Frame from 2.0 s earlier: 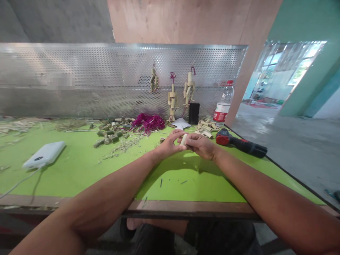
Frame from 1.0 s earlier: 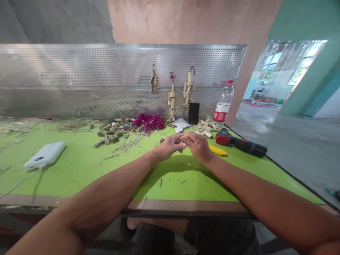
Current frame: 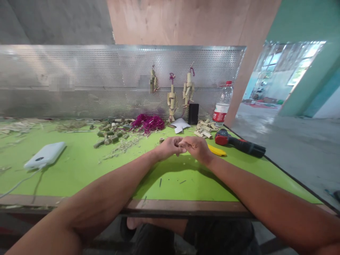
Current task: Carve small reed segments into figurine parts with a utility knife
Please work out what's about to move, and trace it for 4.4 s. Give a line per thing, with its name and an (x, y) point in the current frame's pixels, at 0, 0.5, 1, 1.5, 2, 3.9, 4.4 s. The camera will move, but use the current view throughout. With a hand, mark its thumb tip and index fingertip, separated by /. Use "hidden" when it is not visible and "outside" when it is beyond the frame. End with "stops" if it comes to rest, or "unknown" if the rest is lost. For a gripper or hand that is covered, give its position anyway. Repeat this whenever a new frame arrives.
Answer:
small dark folded sandpaper: (186, 144) (185, 145) (186, 144) (186, 142) (186, 142) (186, 137) (187, 133)
left hand: (189, 151)/(187, 147) (188, 152)/(186, 147) (189, 151)/(188, 146) (188, 148)/(189, 143) (187, 146)/(189, 142) (186, 146)/(187, 138) (187, 142)/(189, 139)
right hand: (181, 140)/(184, 146) (180, 141)/(185, 147) (182, 139)/(184, 145) (184, 136)/(185, 143) (184, 136)/(185, 142) (183, 137)/(189, 142) (184, 135)/(189, 140)

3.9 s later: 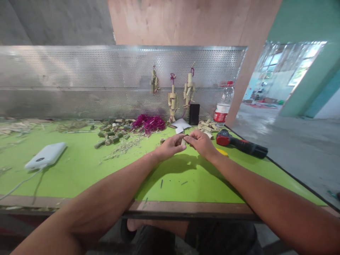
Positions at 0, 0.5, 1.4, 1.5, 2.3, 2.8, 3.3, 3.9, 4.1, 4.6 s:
right hand: (184, 138)/(190, 142) (185, 135)/(191, 140) (190, 131)/(194, 137) (191, 130)/(192, 138) (186, 133)/(189, 142) (184, 136)/(189, 144) (184, 136)/(188, 143) (188, 132)/(191, 141) (187, 133)/(190, 142) (185, 134)/(188, 142)

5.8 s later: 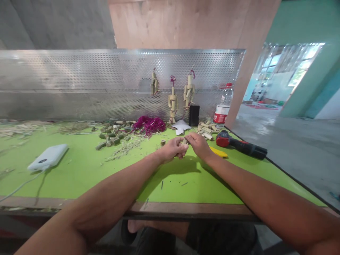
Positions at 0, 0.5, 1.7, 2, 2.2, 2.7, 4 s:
small dark folded sandpaper: (188, 140) (187, 141) (189, 145) (187, 148) (191, 139) (185, 144) (187, 142)
left hand: (189, 146)/(188, 144) (189, 148)/(188, 144) (188, 152)/(187, 139) stops

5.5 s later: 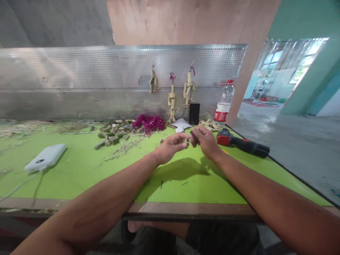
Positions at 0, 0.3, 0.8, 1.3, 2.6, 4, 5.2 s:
short pale reed segment: (186, 141) (188, 142) (184, 141) (182, 135) (182, 144) (183, 146) (182, 142)
small dark folded sandpaper: (193, 138) (193, 139) (193, 139) (193, 139) (186, 141) (186, 142) (188, 139)
left hand: (188, 145)/(192, 139) (188, 147)/(191, 139) (186, 146)/(185, 141) (184, 140)/(182, 135) (188, 150)/(187, 141) (188, 150)/(187, 145) (186, 150)/(185, 135)
right hand: (194, 129)/(195, 138) (194, 129)/(194, 138) (195, 128)/(195, 138) (193, 128)/(194, 139) (183, 140)/(187, 144) (183, 141)/(190, 146) (197, 132)/(191, 135)

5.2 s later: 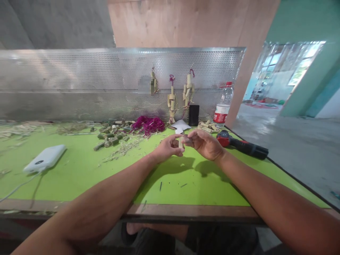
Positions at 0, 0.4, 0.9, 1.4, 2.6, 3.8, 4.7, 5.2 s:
left hand: (185, 151)/(184, 137) (185, 151)/(184, 136) (187, 151)/(186, 138) (185, 150)/(184, 138) (186, 153)/(187, 143) (186, 150)/(185, 138) (186, 152)/(185, 138) (186, 150)/(187, 135)
right hand: (196, 134)/(190, 136) (186, 141)/(188, 134) (184, 141)/(187, 140) (180, 142)/(186, 142) (181, 143)/(189, 150) (182, 141)/(190, 148) (183, 145)/(188, 151) (183, 143)/(188, 151)

